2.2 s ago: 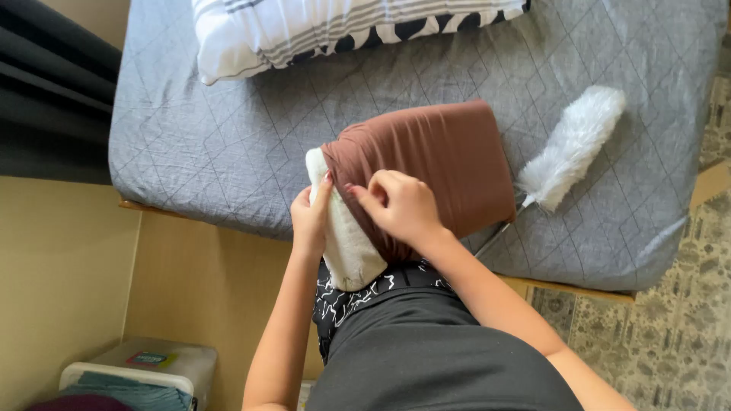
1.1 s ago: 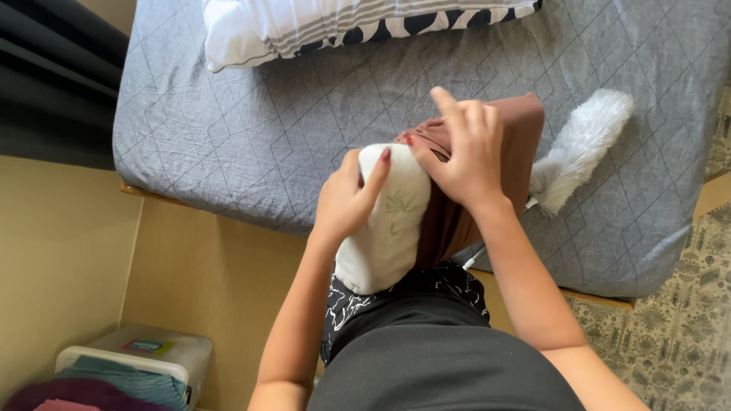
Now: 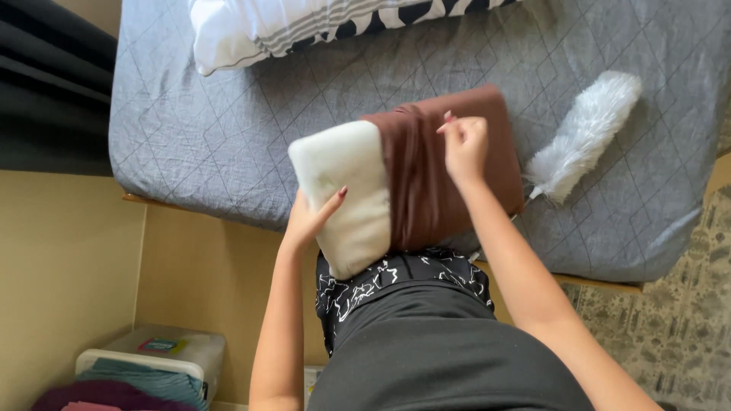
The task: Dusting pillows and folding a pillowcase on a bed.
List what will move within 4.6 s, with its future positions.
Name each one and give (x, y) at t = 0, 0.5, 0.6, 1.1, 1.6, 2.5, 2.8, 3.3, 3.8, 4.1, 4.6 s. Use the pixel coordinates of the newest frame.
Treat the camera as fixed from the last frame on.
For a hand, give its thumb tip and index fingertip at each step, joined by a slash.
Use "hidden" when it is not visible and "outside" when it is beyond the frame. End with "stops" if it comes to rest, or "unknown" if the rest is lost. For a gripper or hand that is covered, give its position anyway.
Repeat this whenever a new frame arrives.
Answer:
white bamboo foam pillow: (360, 192) (333, 188) (337, 189) (349, 193) (348, 179) (372, 176) (395, 182) (365, 206) (363, 199) (365, 190) (373, 174)
brown pillowcase: (440, 171) (433, 160) (435, 163) (443, 162) (440, 157) (472, 142) (483, 134) (443, 159) (446, 153) (453, 143) (465, 146)
left hand: (344, 194)/(338, 182) (335, 219)/(332, 220) (337, 221)/(335, 223) (346, 213)/(345, 215) (352, 211)/(332, 208) (361, 192)/(352, 187) (349, 203)/(342, 195) (331, 259)/(311, 244) (307, 151)/(290, 150) (317, 145)/(315, 156) (340, 144)/(328, 144)
right hand: (446, 122)/(443, 133) (366, 218)/(381, 224) (370, 222)/(384, 228) (392, 244)/(404, 239) (390, 240)/(400, 243) (434, 202)/(440, 210) (502, 180)/(491, 193) (478, 228)/(469, 238) (375, 162)/(388, 149) (382, 147)/(388, 165) (422, 115)/(429, 144)

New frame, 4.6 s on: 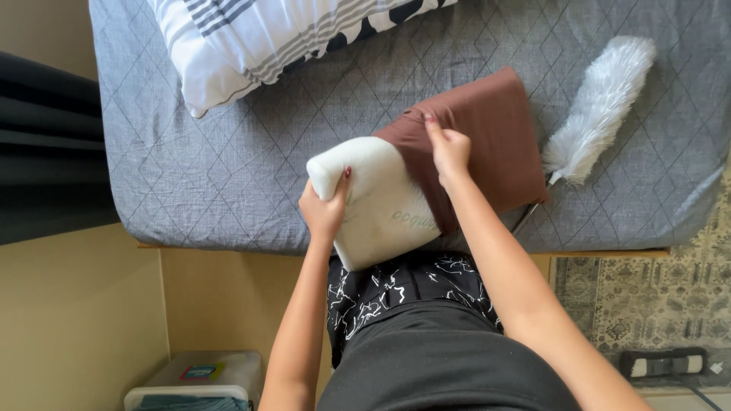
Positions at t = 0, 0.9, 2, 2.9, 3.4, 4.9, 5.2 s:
white bamboo foam pillow: (386, 196) (443, 209) (316, 176) (321, 180) (320, 188) (317, 197) (310, 197)
brown pillowcase: (477, 148) (514, 120) (387, 112) (393, 112) (398, 120) (395, 125) (391, 120)
left hand: (347, 172)/(333, 171) (384, 264)/(383, 248) (254, 202)/(258, 207) (315, 249)/(316, 242) (306, 251)/(314, 232) (299, 256)/(309, 236) (292, 252)/(301, 232)
right hand: (428, 120)/(438, 150) (526, 118)/(517, 133) (407, 157)/(404, 151) (381, 188)/(394, 181) (401, 192)/(404, 191) (392, 198)/(396, 193) (391, 197)/(390, 187)

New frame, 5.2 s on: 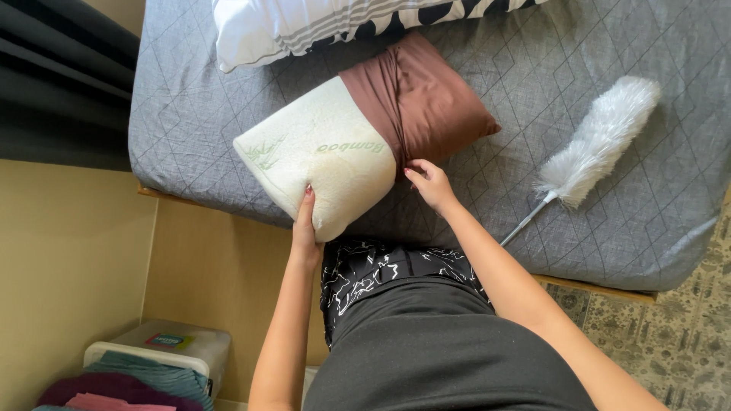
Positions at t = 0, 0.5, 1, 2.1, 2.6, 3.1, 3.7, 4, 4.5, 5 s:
white bamboo foam pillow: (335, 148) (330, 153) (337, 165) (358, 179) (361, 162) (368, 165) (346, 180) (276, 164) (305, 150) (305, 150)
brown pillowcase: (419, 99) (418, 103) (434, 122) (431, 150) (438, 139) (456, 134) (515, 147) (519, 156) (487, 138) (449, 175)
left hand: (309, 192)/(318, 184) (301, 194)/(311, 185) (278, 215)/(282, 204) (331, 128)/(322, 120) (362, 102)/(342, 111) (398, 166)/(369, 147) (309, 188)/(299, 170) (244, 154)/(223, 147) (427, 159)/(424, 134) (404, 216)/(394, 197)
right hand: (406, 171)/(406, 165) (405, 168)/(403, 168) (477, 154)/(477, 149) (426, 115)/(425, 116) (456, 104)/(453, 107) (487, 76)/(490, 90) (672, 99)/(661, 108) (669, 124)/(665, 129) (456, 182)/(456, 174) (426, 247)/(423, 238)

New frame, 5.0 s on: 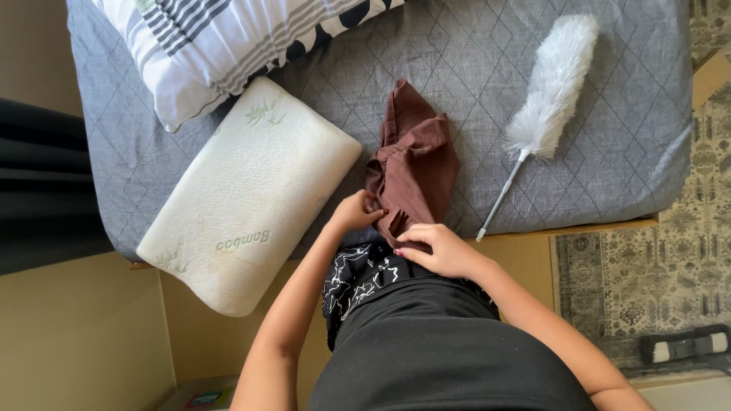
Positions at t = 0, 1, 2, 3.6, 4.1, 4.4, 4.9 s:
brown pillowcase: (413, 166) (389, 181) (433, 205) (455, 161) (483, 118) (445, 129) (407, 140)
left hand: (384, 215)/(371, 198) (361, 218)/(369, 214) (414, 221)/(377, 180) (340, 131)/(346, 124) (349, 67)/(355, 64) unknown
right hand: (402, 254)/(398, 244) (397, 227)/(412, 186) (464, 204)/(474, 184) (549, 126)/(555, 134) (658, 43)/(627, 27) unknown

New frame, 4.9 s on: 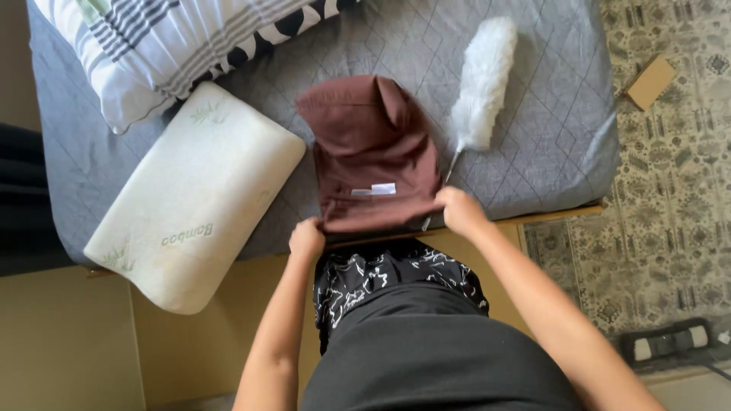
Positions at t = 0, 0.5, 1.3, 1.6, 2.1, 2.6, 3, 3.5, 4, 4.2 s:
brown pillowcase: (371, 154) (378, 165) (400, 36) (383, 185) (414, 41) (398, 196) (428, 76) (409, 118) (385, 181) (388, 183)
left hand: (316, 227)/(321, 218) (322, 234)/(321, 223) (257, 91)/(250, 58) (313, 258)/(313, 268) (259, 92)/(230, 39) (323, 267)/(329, 258) (279, 79)/(277, 19) (298, 196)/(312, 169) (308, 280)/(314, 277) (308, 280)/(311, 279)
right hand: (450, 203)/(436, 199) (442, 226)/(437, 219) (520, 75)/(526, 55) (455, 257)/(439, 253) (557, 84)/(575, 24) (462, 263)/(443, 255) (575, 83)/(566, 32) (520, 189)/(510, 150) (444, 271)/(439, 259) (448, 278)/(441, 266)

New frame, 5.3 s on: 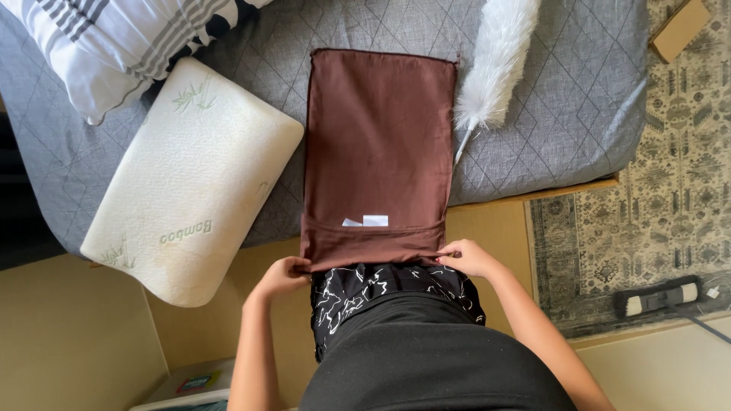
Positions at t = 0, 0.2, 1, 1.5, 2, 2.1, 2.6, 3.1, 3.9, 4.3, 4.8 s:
brown pillowcase: (378, 158) (378, 160) (384, 120) (384, 143) (379, 119) (378, 119) (374, 115) (375, 112) (377, 105) (379, 101) (377, 99)
left hand: (304, 279)/(307, 260) (298, 279)/(304, 260) (307, 117)/(306, 110) (314, 85)/(311, 101) (326, 76)/(316, 61) (330, 79)/(323, 63) (340, 86)/(339, 62) (343, 87)/(343, 62) (312, 75)/(309, 53) (306, 73)/(301, 54) (297, 69)/(292, 57)
right hand: (440, 261)/(437, 256) (443, 259)/(440, 254) (468, 133)/(464, 126) (455, 111)/(455, 118) (432, 82)/(429, 72) (408, 84)/(404, 75) (378, 109)/(370, 81) (390, 109)/(384, 95) (443, 102)/(458, 86) (456, 88)/(461, 85) (460, 85)/(457, 87)

